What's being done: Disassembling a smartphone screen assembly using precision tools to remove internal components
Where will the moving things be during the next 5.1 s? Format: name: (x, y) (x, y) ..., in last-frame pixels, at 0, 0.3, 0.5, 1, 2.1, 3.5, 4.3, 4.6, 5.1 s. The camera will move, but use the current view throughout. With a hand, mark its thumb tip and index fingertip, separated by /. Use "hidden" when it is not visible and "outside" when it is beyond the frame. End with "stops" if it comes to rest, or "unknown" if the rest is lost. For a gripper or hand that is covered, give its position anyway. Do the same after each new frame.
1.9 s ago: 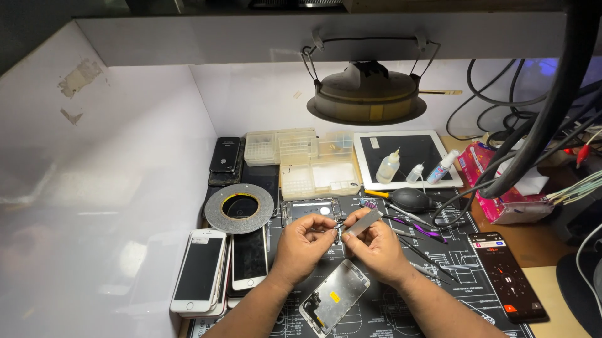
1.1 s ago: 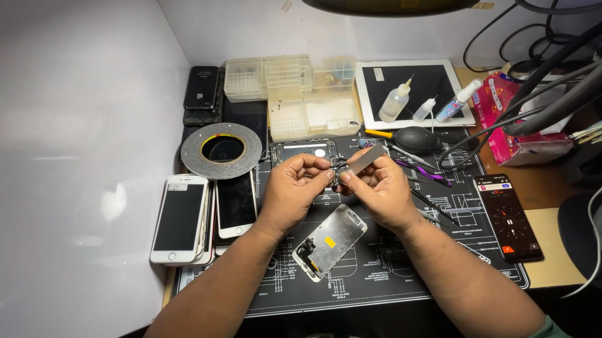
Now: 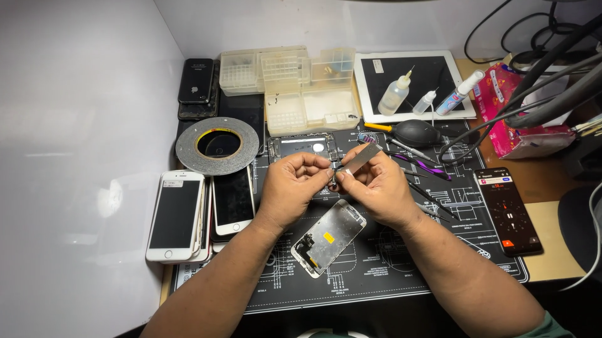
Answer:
right hand: (340, 177)/(342, 162) (339, 180)/(340, 163) (340, 176)/(342, 162) (339, 177)/(340, 164) (338, 175)/(340, 163) (347, 179)/(350, 165) (341, 171)/(339, 175) (339, 171)/(339, 177) (341, 174)/(340, 182)

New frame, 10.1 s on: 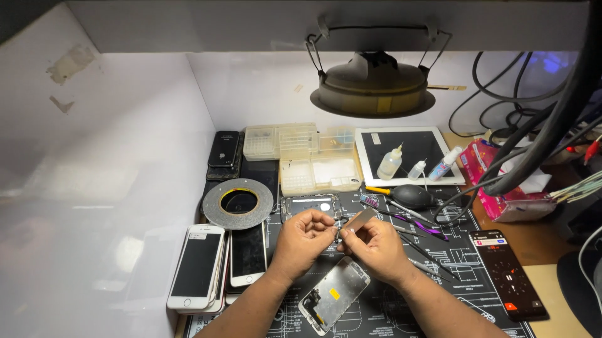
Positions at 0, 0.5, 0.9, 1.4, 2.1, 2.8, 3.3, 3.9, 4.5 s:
flat metal pry tool: (358, 221) (357, 216) (362, 211) (366, 211) (361, 214) (361, 213) (360, 220) (373, 209) (391, 231)
small black flex cable: (338, 228) (337, 225) (338, 222) (337, 223) (337, 223) (338, 223) (337, 225) (338, 220) (310, 201)
left hand: (336, 230)/(333, 228) (333, 226)/(331, 220) (335, 225)/(331, 216) (334, 227)/(332, 217) (335, 227)/(333, 217) (335, 228)/(333, 218) (336, 229)/(333, 219) (333, 226)/(330, 217) (305, 203)/(306, 198)
right hand: (342, 232)/(343, 239) (339, 229)/(338, 235) (343, 222)/(342, 231) (345, 222)/(345, 229) (341, 225)/(343, 232) (340, 228)/(342, 233) (340, 234)/(344, 237) (348, 221)/(349, 229) (389, 243)/(400, 240)

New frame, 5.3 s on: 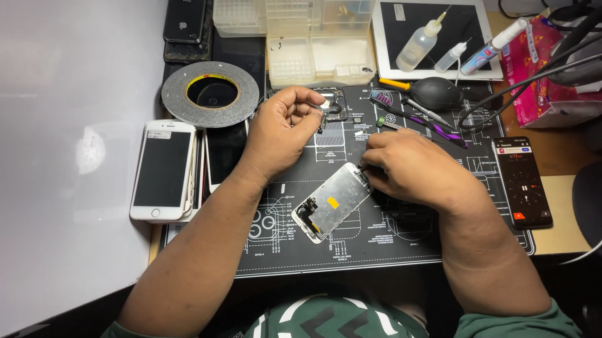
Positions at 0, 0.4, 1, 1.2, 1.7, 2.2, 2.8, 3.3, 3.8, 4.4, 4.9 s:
small black flex cable: (326, 112) (328, 112) (340, 126) (340, 125) (317, 124) (334, 146) (341, 156) (379, 137) (358, 173) (357, 177) (344, 143)
left hand: (315, 120)/(322, 102) (315, 122)/(322, 101) (328, 130)/(335, 107) (331, 132)/(337, 110) (310, 131)/(322, 116) (320, 143)/(330, 124) (330, 156)/(340, 115) (340, 166)/(347, 139) (348, 189)/(362, 162) (346, 182)/(353, 170) (340, 153)/(353, 135)
right hand: (370, 177)/(370, 169) (366, 173)/(373, 171) (395, 142)/(395, 140) (403, 133)/(385, 128) (385, 128)/(378, 119) (359, 133)/(349, 121) (350, 152)/(346, 151) (390, 136)/(388, 131) (369, 180)/(370, 178) (370, 182)/(369, 180) (359, 204)/(377, 191)

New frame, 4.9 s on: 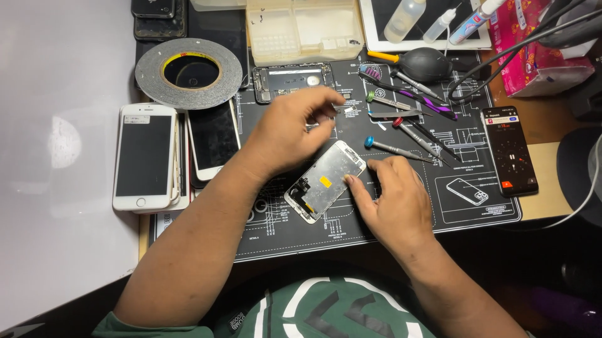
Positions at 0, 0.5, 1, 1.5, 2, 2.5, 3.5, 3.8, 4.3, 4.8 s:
small black flex cable: (334, 116) (330, 96) (319, 121) (321, 137) (314, 140) (316, 142) stops
left hand: (330, 128)/(342, 107) (325, 103)/(331, 74) (317, 120)/(328, 96) (309, 156)/(321, 135) (304, 154)/(310, 119) (308, 153)/(315, 122) (309, 148)/(315, 140) (309, 148)/(314, 145) stops
right hand: (352, 179)/(369, 165) (334, 173)/(356, 153) (340, 146)/(339, 131) (339, 146)/(331, 124) (322, 148)/(319, 136) (324, 146)/(324, 139) (326, 141)/(329, 139) stops

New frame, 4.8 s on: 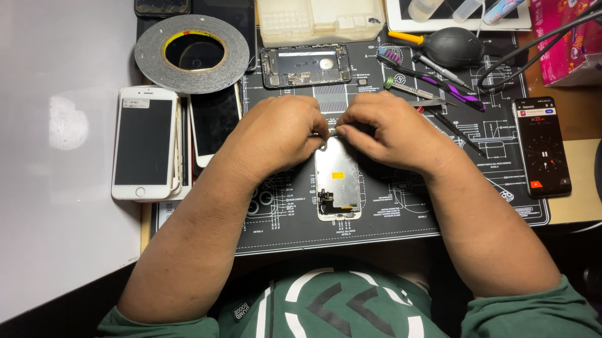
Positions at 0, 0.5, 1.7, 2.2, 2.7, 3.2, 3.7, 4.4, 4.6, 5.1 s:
right hand: (341, 131)/(344, 128) (347, 137)/(341, 129) (360, 142)/(353, 139) (357, 137)/(340, 139) (353, 136)/(341, 140) (354, 140)/(343, 143) (361, 134)/(346, 139) (412, 89)/(404, 84) (394, 87)/(387, 81) (365, 84)/(367, 77)

